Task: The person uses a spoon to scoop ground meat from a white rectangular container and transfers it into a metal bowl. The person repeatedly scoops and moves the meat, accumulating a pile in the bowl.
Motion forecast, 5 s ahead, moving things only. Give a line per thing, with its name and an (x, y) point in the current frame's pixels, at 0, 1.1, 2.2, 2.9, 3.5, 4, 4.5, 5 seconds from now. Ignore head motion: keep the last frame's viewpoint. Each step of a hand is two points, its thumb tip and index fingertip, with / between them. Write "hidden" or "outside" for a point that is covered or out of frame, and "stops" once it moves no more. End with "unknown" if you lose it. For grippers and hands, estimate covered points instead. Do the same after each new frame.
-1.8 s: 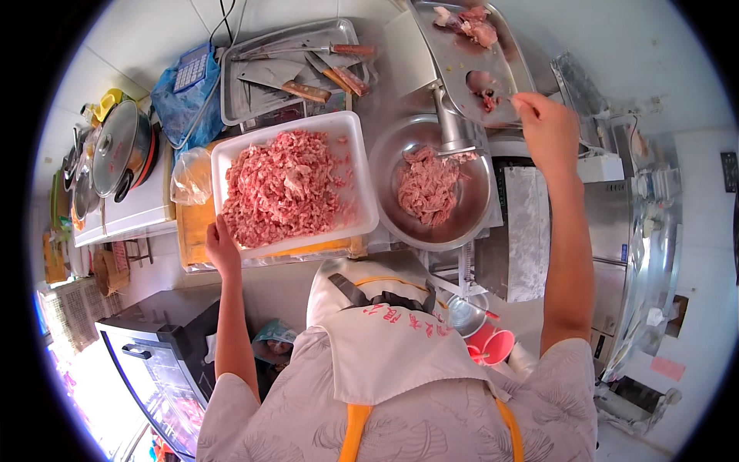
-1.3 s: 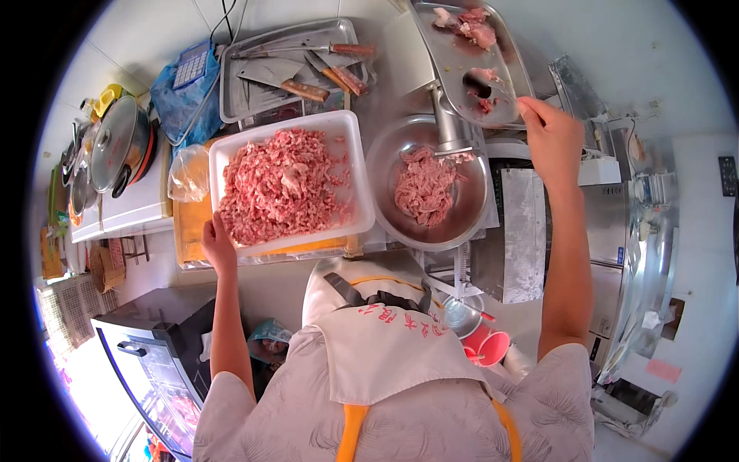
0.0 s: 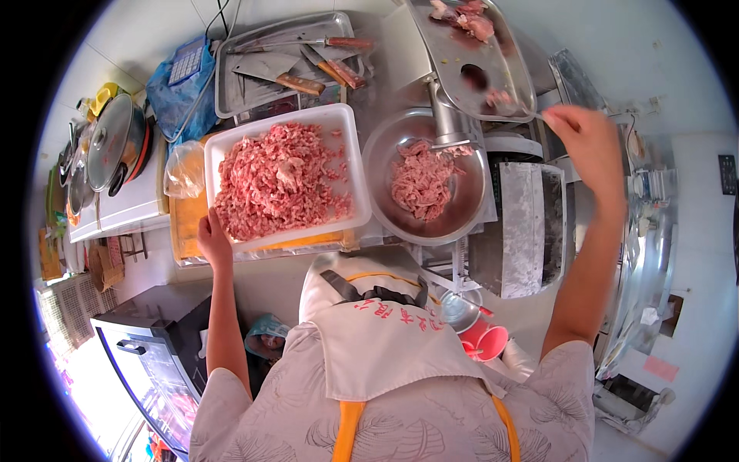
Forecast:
metal spoon: (517, 106) (524, 87) (490, 90) (374, 159) (323, 153) (339, 180) (344, 190) (480, 112)
right hand: (552, 115)/(553, 112) (559, 94)/(560, 94) (502, 83)/(506, 78) (418, 166)/(416, 161) (333, 148)/(331, 149) (351, 178)/(350, 179) (374, 187)/(370, 189) (526, 141)/(511, 125)

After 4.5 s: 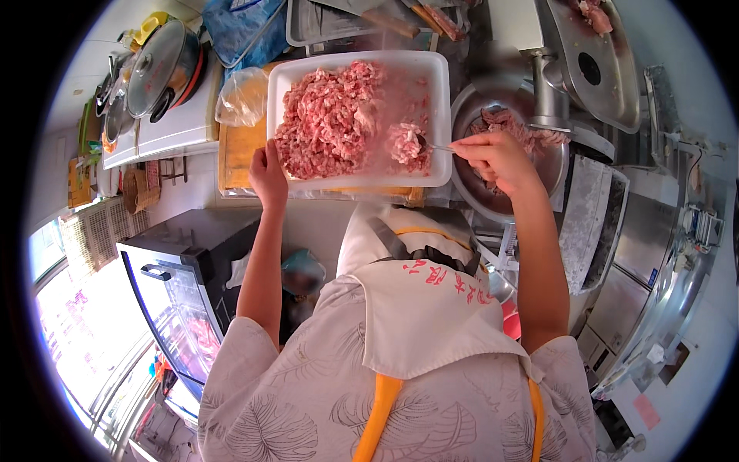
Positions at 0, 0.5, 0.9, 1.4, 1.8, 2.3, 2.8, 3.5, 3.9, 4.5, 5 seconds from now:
metal spoon: (427, 144) (601, 111) (621, 93) (610, 95) (625, 95) (615, 100) (621, 98) (596, 77) (642, 85) (420, 111) (413, 132)
right hand: (461, 150)/(454, 149) (637, 159)/(625, 136) (635, 120)/(638, 113) (622, 121)/(623, 113) (635, 130)/(636, 119) (632, 130)/(631, 121) (644, 119)/(643, 113) (610, 79)/(611, 77) (676, 124)/(671, 117) (431, 98)/(430, 102) (430, 121)/(429, 122)

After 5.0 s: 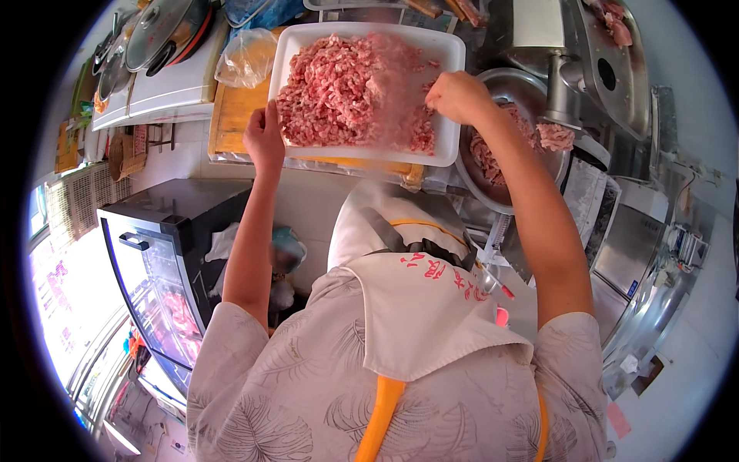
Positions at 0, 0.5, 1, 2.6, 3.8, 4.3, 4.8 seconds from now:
metal spoon: (420, 111) (429, 128) (440, 116) (641, 101) (616, 95) (642, 103) (629, 93)
right hand: (439, 102)/(437, 103) (440, 123)/(437, 122) (477, 119)/(463, 120) (661, 135)/(661, 129) (632, 116)/(624, 108) (666, 135)/(663, 128) (655, 107)/(655, 101)

